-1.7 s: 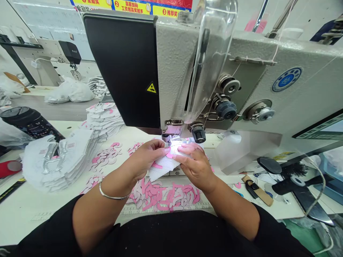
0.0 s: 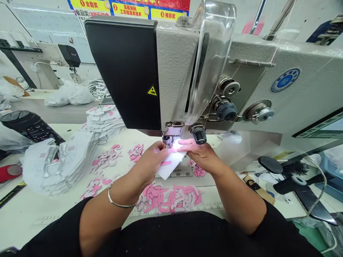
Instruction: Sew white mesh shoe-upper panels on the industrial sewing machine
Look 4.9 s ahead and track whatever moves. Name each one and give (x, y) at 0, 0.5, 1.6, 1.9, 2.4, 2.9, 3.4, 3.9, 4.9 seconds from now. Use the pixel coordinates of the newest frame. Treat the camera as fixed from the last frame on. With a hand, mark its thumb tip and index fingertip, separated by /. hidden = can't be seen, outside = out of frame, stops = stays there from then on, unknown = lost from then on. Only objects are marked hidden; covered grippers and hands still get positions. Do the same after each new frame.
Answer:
white mesh shoe-upper panel with pink trim: (170, 161) (168, 157) (184, 147) (186, 146) (185, 146) (168, 148) (179, 172) stops
left hand: (175, 150)/(172, 149) (171, 148)/(166, 147) (169, 147)/(167, 151) (167, 144)/(166, 145) (166, 142)/(163, 143) (160, 157)/(159, 157) (146, 158)/(149, 156) (129, 150)/(128, 154) (103, 182)/(107, 180)
right hand: (184, 151)/(176, 151) (184, 151)/(174, 150) (175, 165)/(170, 150) (172, 165)/(169, 150) (179, 165)/(173, 154) (189, 155)/(179, 152) (198, 164)/(194, 172) (206, 160)/(205, 155) (198, 167)/(196, 167)

